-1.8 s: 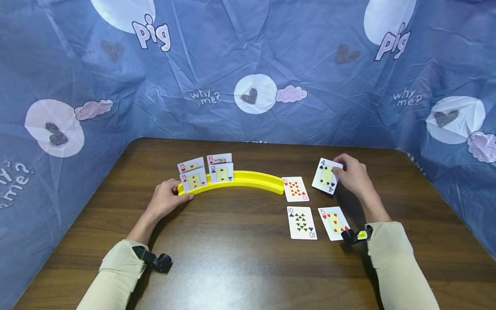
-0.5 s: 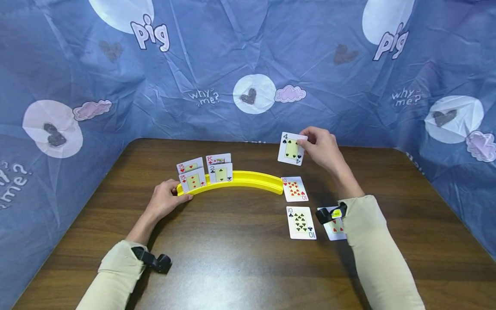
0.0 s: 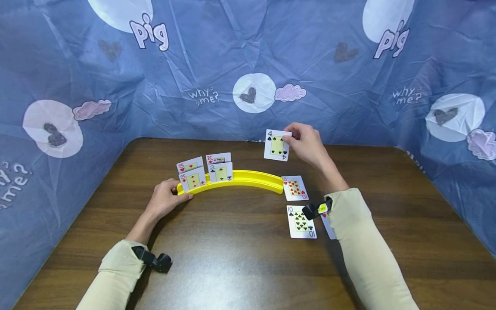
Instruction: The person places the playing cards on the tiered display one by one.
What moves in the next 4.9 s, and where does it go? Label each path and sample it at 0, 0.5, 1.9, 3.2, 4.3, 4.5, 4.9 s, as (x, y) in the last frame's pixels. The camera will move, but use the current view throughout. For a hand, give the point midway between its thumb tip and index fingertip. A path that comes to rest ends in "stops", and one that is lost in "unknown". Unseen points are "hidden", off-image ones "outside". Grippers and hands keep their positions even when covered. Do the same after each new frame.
four of spades card: (277, 146) (258, 148) (244, 156) (243, 161) stops
right hand: (280, 137) (260, 140) (247, 148) (246, 155) (274, 151) (283, 153) (298, 160)

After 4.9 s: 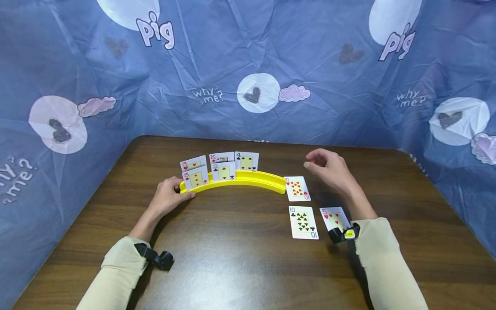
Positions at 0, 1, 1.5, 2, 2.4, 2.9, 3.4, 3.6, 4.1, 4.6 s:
right hand: (301, 161) (323, 188) (327, 200) (326, 211) (326, 215) (325, 217) stops

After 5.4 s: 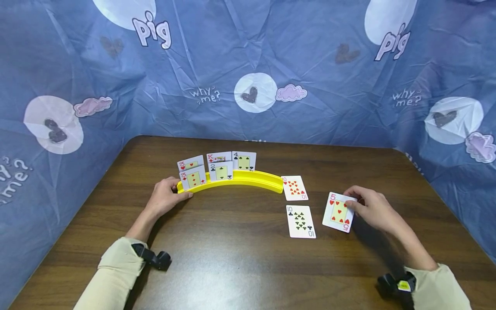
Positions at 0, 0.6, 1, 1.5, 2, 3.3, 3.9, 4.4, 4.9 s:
five of hearts card: (339, 212) (328, 185) (313, 174) (297, 164) (283, 159) (256, 166) (251, 169) (248, 171) (247, 172)
right hand: (337, 198) (329, 176) (314, 163) (300, 154) (287, 150) (259, 157) (253, 160) (251, 162) (251, 164)

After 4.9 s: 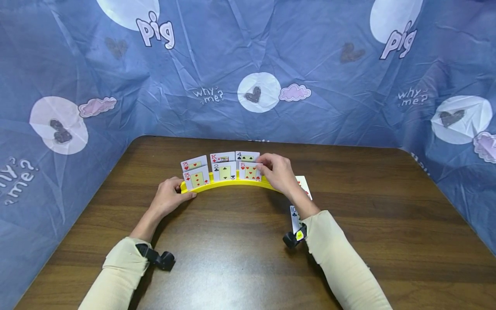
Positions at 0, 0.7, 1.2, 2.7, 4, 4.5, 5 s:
right hand: (254, 164) (268, 158) (281, 156) (294, 178) (291, 185) (293, 184) (302, 174)

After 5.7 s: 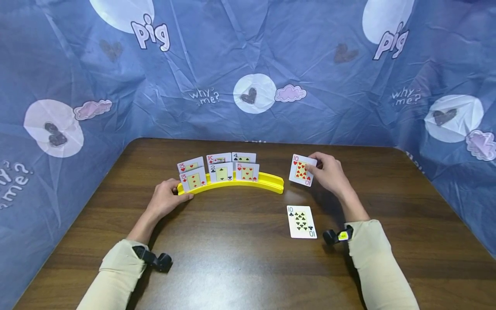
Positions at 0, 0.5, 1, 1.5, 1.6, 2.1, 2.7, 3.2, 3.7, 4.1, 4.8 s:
ten of hearts card: (302, 171) (295, 161) (284, 159) (276, 160) (275, 161) (272, 164) stops
right hand: (302, 163) (295, 155) (285, 152) (277, 153) (275, 154) (273, 157) (271, 160) (271, 161) (275, 162) (284, 169) (291, 192)

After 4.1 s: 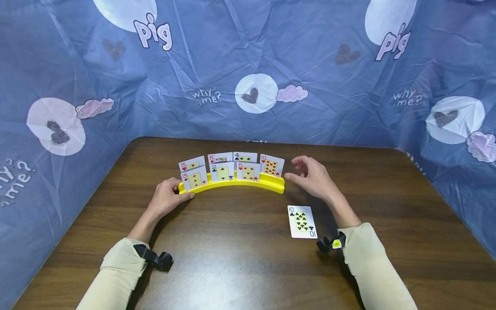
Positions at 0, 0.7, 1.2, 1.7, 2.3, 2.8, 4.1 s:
right hand: (285, 169) (292, 192) (295, 207) (296, 212) (294, 215) (292, 216) (302, 214)

